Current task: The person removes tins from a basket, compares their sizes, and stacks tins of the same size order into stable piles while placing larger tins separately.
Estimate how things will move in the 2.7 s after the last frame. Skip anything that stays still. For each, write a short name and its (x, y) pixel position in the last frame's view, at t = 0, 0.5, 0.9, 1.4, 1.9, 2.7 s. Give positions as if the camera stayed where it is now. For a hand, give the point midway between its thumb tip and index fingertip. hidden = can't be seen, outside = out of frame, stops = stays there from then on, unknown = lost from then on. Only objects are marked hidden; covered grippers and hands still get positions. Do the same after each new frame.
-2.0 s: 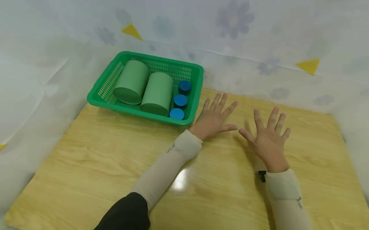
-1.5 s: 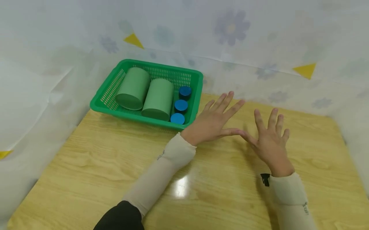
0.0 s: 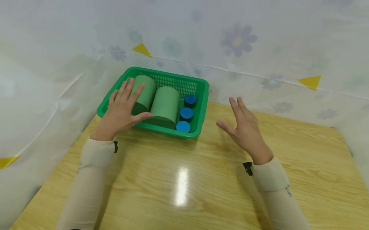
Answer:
left hand: (148, 100) (126, 101) (119, 101) (118, 103) unknown

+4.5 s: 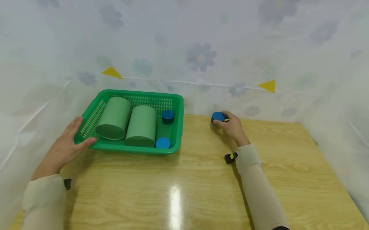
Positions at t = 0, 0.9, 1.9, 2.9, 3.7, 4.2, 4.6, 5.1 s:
small blue tin: (163, 144) (163, 144) (163, 144) (160, 141) (161, 126) (180, 111) (203, 109) (222, 112)
right hand: (219, 116) (222, 114) (183, 113) (165, 143) (163, 126) (179, 107) (205, 106) (223, 109)

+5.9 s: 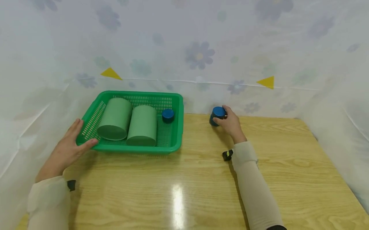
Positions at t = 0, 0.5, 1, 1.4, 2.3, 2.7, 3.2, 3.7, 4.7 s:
small blue tin: (168, 116) (168, 116) (168, 116) (168, 116) (164, 117) (164, 119) (164, 107) (183, 99) (224, 101)
right hand: (220, 111) (222, 113) (215, 95) (181, 97) (166, 119) (165, 115) (164, 106) (182, 94) (226, 98)

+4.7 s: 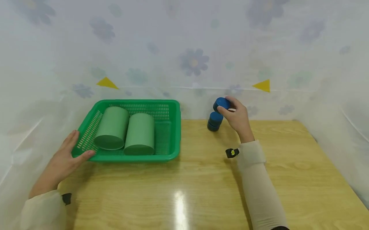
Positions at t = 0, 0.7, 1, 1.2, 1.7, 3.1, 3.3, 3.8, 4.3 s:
small blue tin: (221, 105) (218, 112) stops
right hand: (223, 102) (219, 109) (219, 109) (220, 114) (218, 121) (224, 106) (223, 93) (172, 82) (140, 95)

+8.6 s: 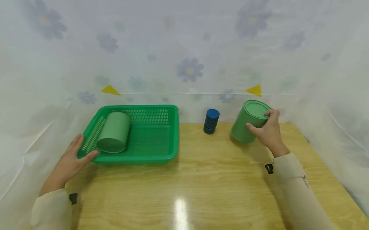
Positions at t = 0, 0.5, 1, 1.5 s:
right hand: (258, 120) (259, 121) (264, 112) (238, 84)

